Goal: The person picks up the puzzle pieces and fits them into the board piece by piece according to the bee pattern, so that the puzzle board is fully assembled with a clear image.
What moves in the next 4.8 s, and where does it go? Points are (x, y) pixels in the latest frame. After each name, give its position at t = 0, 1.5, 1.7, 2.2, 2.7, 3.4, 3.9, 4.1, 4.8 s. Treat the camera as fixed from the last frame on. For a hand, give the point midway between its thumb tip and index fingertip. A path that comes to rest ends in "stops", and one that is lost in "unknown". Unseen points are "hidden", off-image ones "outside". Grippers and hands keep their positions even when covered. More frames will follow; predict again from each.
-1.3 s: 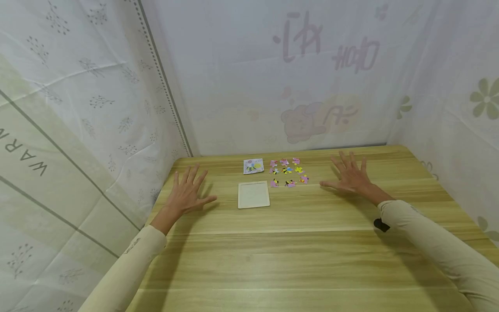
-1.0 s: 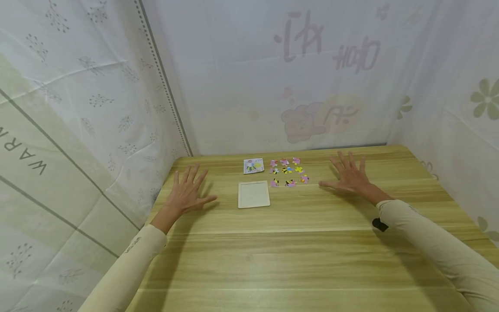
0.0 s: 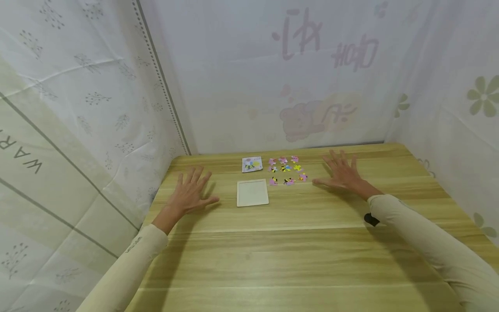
right hand: (316, 169) (289, 164) unknown

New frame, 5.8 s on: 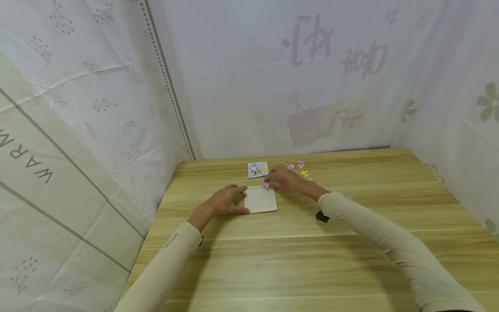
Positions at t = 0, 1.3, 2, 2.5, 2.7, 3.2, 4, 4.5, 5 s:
pink corner puzzle piece: (266, 185) (250, 192) stops
right hand: (262, 184) (246, 193) (249, 190) (266, 177) (271, 173) (282, 164) (280, 165) (279, 167) (275, 171)

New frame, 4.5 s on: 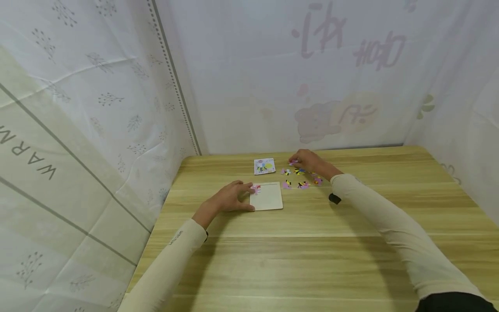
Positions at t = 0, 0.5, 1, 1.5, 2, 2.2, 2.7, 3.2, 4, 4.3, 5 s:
pink edge puzzle piece: (294, 162) (289, 166) (282, 175) (274, 181) (264, 187) stops
right hand: (286, 164) (283, 168) (277, 176) (269, 185) (263, 189) (261, 189) (258, 191) (259, 192) (267, 183) (278, 175) (296, 164)

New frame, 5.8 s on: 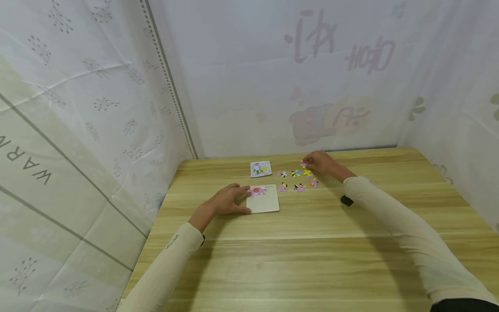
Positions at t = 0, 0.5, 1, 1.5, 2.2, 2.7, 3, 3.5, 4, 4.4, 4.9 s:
pink puzzle piece with yellow tab: (304, 163) (302, 165) (300, 169) (293, 174) (280, 183) (272, 188) stops
right hand: (300, 164) (297, 165) (295, 169) (288, 177) (276, 184) (268, 189) (266, 191) (266, 192) (266, 192) (268, 186) (277, 175)

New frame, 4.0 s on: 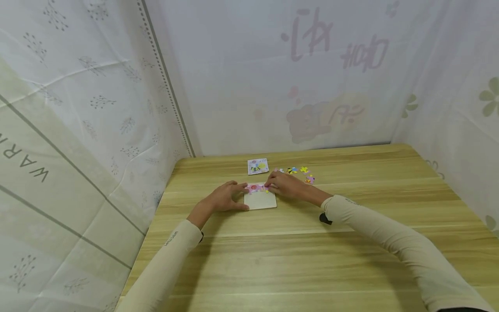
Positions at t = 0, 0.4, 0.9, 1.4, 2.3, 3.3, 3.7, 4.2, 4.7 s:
pink and white bee-wing puzzle piece: (279, 171) (279, 171) (279, 171) (278, 171) (276, 177) (259, 190) (254, 193) stops
right hand: (263, 189) (265, 183) (274, 172) (272, 174) (270, 179) (253, 193) (249, 197) (245, 199) (244, 199)

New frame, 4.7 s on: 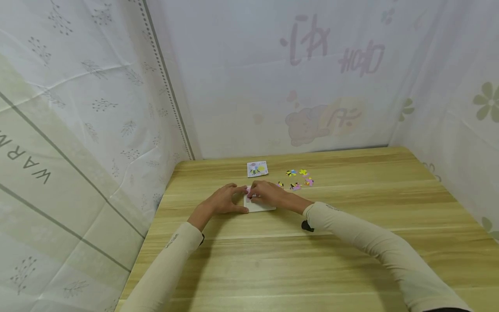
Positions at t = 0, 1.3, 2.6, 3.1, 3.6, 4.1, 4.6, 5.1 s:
bee-striped puzzle piece with blue patch: (291, 172) hidden (287, 175) (285, 175) (283, 179) (278, 183) (270, 191) (264, 196)
right hand: (244, 201) (267, 181) (284, 174) (280, 178) (278, 180) (273, 185) (266, 191) (261, 195)

